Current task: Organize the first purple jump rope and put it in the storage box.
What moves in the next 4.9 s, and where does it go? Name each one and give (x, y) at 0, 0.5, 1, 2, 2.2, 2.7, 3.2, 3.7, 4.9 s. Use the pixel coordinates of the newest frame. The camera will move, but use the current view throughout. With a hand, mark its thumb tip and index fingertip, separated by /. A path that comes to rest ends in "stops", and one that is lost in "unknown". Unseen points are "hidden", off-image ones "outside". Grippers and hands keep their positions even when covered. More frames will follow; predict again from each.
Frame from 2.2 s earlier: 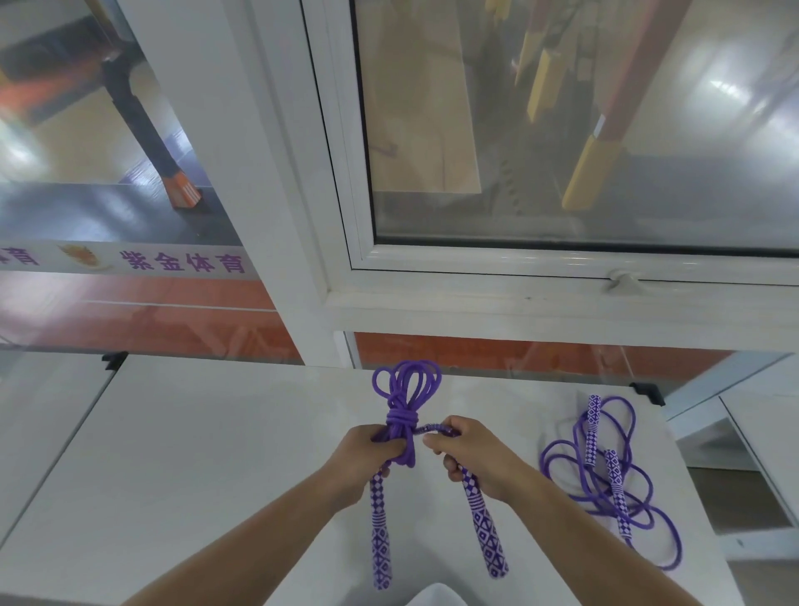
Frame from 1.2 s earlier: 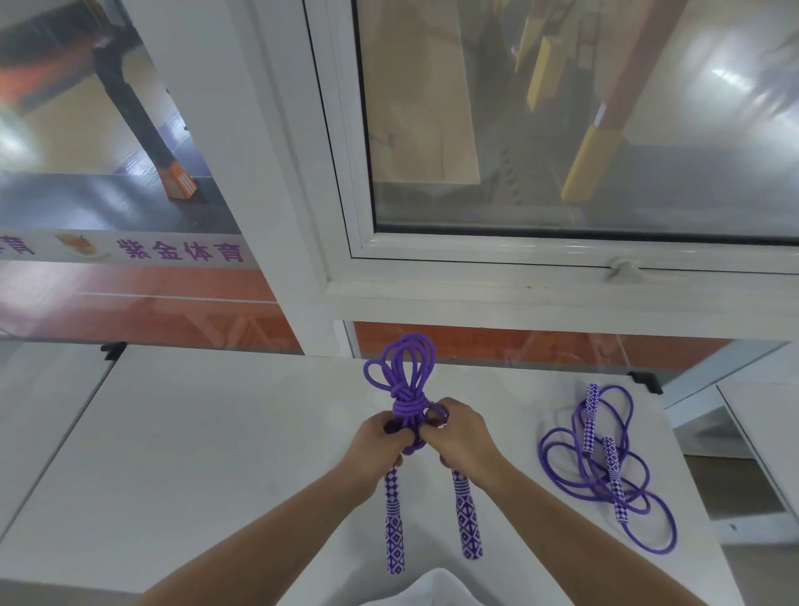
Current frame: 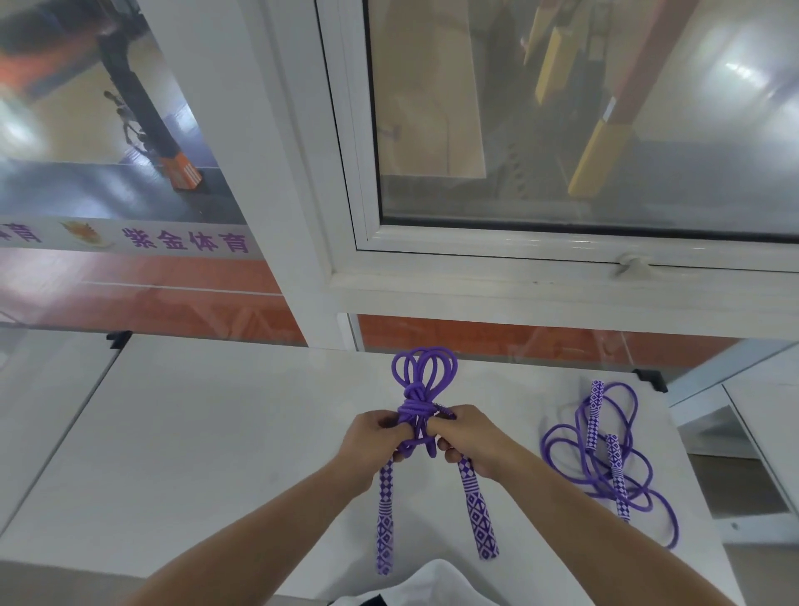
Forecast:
left hand: (410, 432)/(415, 434) (416, 445)/(423, 435) (425, 443)/(429, 431) (418, 436)/(420, 424) (412, 439)/(417, 430) (419, 443)/(426, 432) (425, 442)/(434, 430) (416, 441)/(416, 432) (420, 437)/(417, 434)
right hand: (429, 432)/(429, 434) (424, 428)/(427, 431) (430, 433)/(426, 430) (432, 433)/(435, 431) (435, 433)/(437, 433) (418, 427)/(412, 429) (425, 437)/(421, 431) (434, 446)/(436, 442) (433, 418)/(430, 422)

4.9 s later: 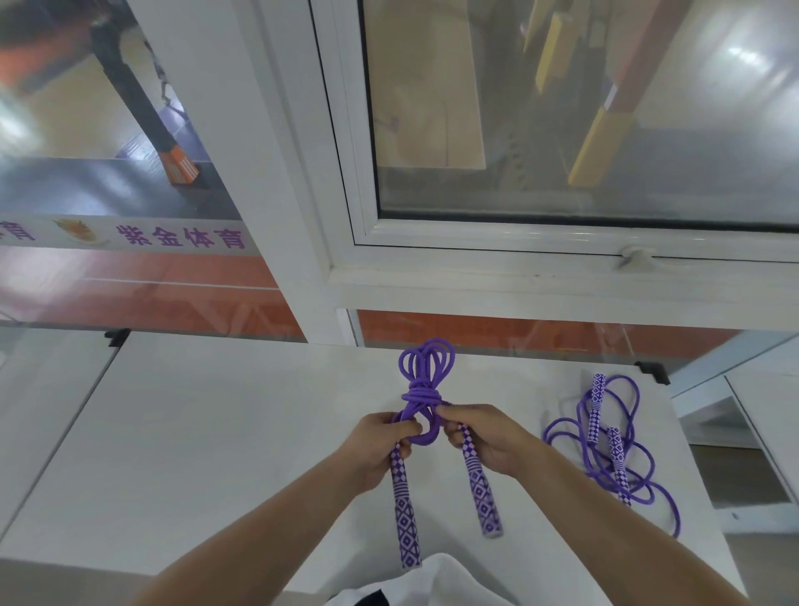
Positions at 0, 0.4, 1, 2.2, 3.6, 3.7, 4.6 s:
purple jump rope with patterned handles: (422, 402) (408, 391) (440, 400) (450, 400) (428, 402) (425, 398) (395, 383)
left hand: (421, 434)/(418, 431) (406, 418)/(398, 417) (439, 438)/(434, 442) (451, 433)/(449, 435) (427, 425)/(442, 423) (424, 423)/(440, 422) (377, 390)/(385, 391)
right hand: (434, 415)/(431, 419) (456, 403)/(455, 420) (456, 392)/(448, 406) (480, 383)/(474, 400) (437, 409)/(435, 386) (433, 415)/(425, 396) (474, 441)/(472, 434)

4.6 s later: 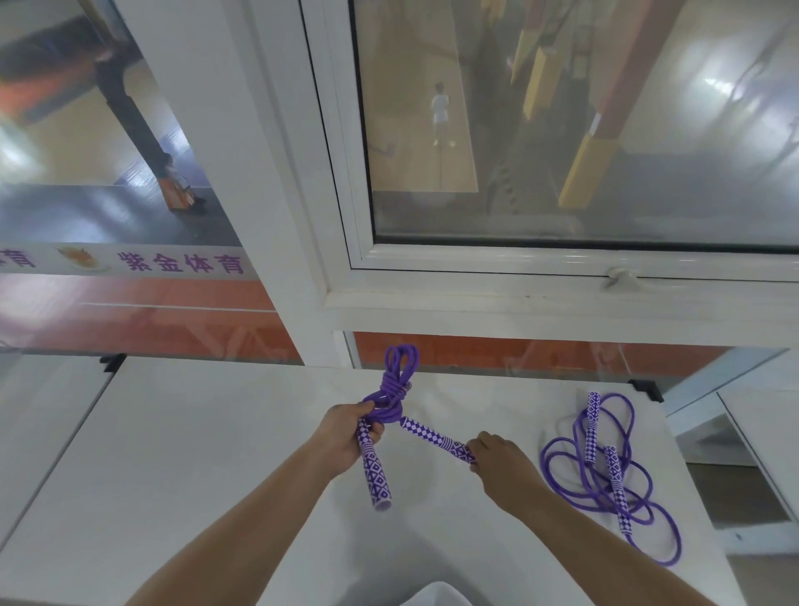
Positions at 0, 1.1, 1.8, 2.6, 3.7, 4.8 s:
purple jump rope with patterned handles: (392, 405) (235, 462) outside outside outside outside
left hand: (374, 412)/(382, 413) (261, 464)/(277, 464) outside outside outside outside
right hand: (471, 463)/(469, 455) (258, 535)/(255, 507) outside outside outside outside

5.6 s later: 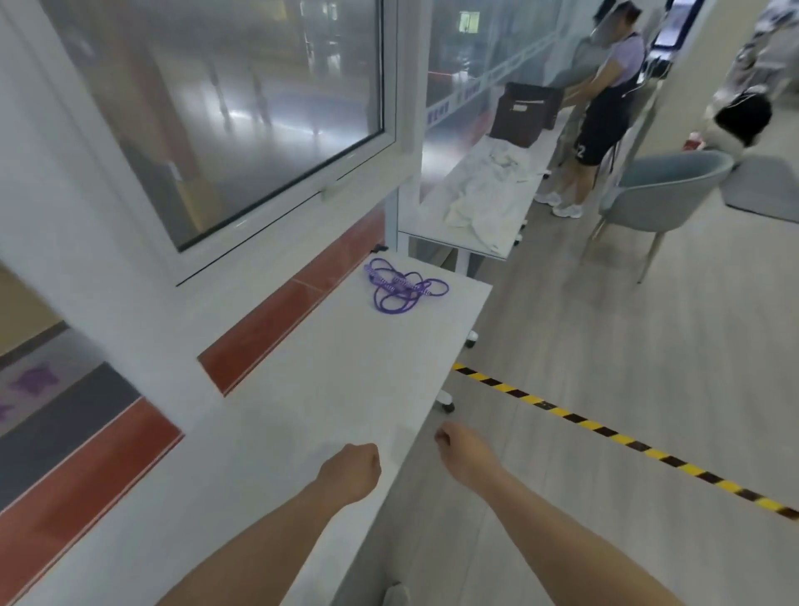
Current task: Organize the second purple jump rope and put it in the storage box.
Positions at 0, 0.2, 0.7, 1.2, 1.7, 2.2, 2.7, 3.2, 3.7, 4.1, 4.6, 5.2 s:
purple jump rope with patterned handles: (399, 286) (399, 286) (399, 286) (399, 286) (399, 285) (399, 278) (411, 248) (403, 252) (396, 264) (401, 259) (397, 279) (399, 265)
left hand: (370, 461)/(371, 472) (397, 394)/(399, 404) (442, 302)/(442, 310) (411, 283)/(413, 289) (400, 298)/(406, 302) (422, 288)/(420, 288) (417, 236)/(414, 240) (358, 261)/(362, 261) (389, 274)/(388, 269) (400, 260)/(411, 261) (368, 289)/(374, 286) (396, 268)/(406, 270)
right hand: (449, 438)/(443, 449) (473, 376)/(466, 388) (511, 294)/(509, 302) (460, 269)/(463, 277) (427, 286)/(431, 289) (425, 275)/(433, 280) (416, 221)/(426, 223) (411, 218)/(416, 221) (403, 251)/(402, 253) (406, 260)/(410, 262) (416, 261)/(427, 256) (408, 258)/(417, 257)

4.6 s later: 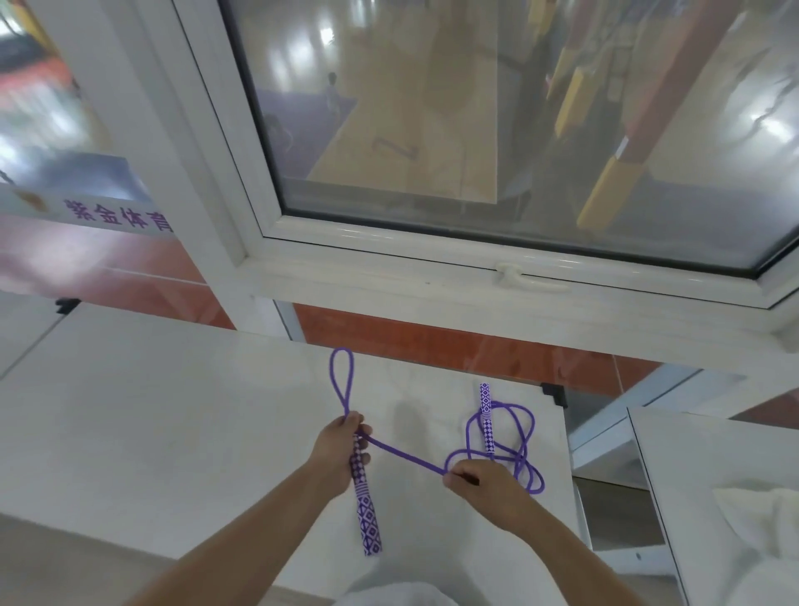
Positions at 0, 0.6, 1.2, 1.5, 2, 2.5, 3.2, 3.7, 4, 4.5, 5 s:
purple jump rope with patterned handles: (431, 452) (456, 444) (452, 442) (428, 448) (438, 458) (447, 458) (447, 460) (439, 452) (457, 453) (437, 446) (436, 440)
left hand: (358, 418)/(366, 424) (417, 444)/(427, 463) (415, 434)/(424, 450) (372, 407)/(381, 417) (391, 431)/(397, 447) (416, 456)/(418, 468) (409, 434)/(406, 453) (394, 407)/(404, 419) (427, 427)/(429, 451) (384, 426)/(389, 433) (405, 441)/(407, 448)
right hand: (443, 475)/(456, 494) (435, 459)/(431, 477) (434, 465)/(450, 485) (456, 467)/(466, 486) (450, 469)/(447, 482) (458, 449)/(474, 466) (448, 482)/(454, 438) (429, 457)/(423, 473) (435, 436)/(433, 449) (461, 443)/(470, 462) (449, 445)/(431, 433)

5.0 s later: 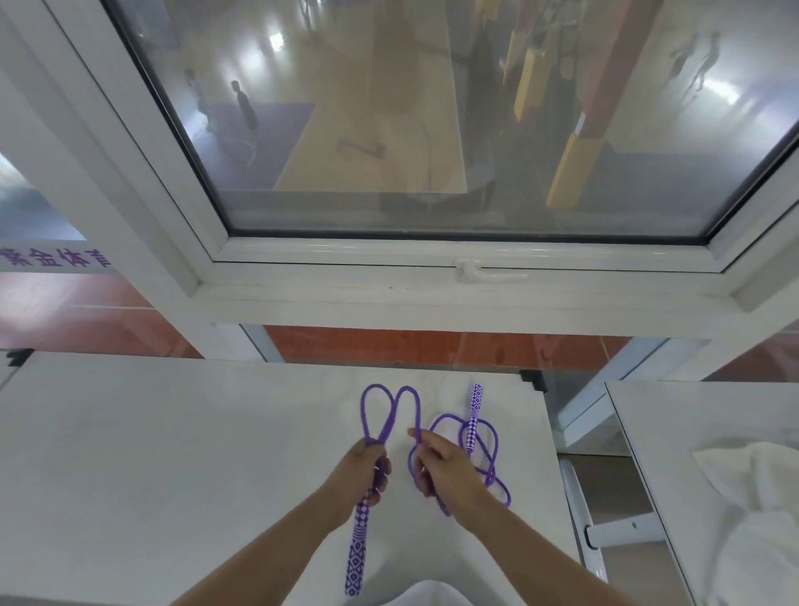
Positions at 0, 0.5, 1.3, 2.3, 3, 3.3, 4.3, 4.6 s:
purple jump rope with patterned handles: (416, 447) (421, 448) (420, 448) (399, 440) (405, 450) (416, 458) (393, 445) (357, 434)
left hand: (381, 455)/(384, 462) (392, 448)/(400, 471) (414, 451)/(419, 482) (392, 444)/(401, 469) (395, 453)/(397, 482) (418, 478)/(413, 499) (397, 449)/(402, 478) (357, 418)/(369, 438)
right hand: (426, 452)/(407, 442) (403, 465)/(393, 475) (410, 455)/(414, 472) (404, 461)/(398, 476) (406, 469)/(417, 489) (410, 467)/(429, 483) (401, 470)/(403, 492) (404, 481)/(415, 498)

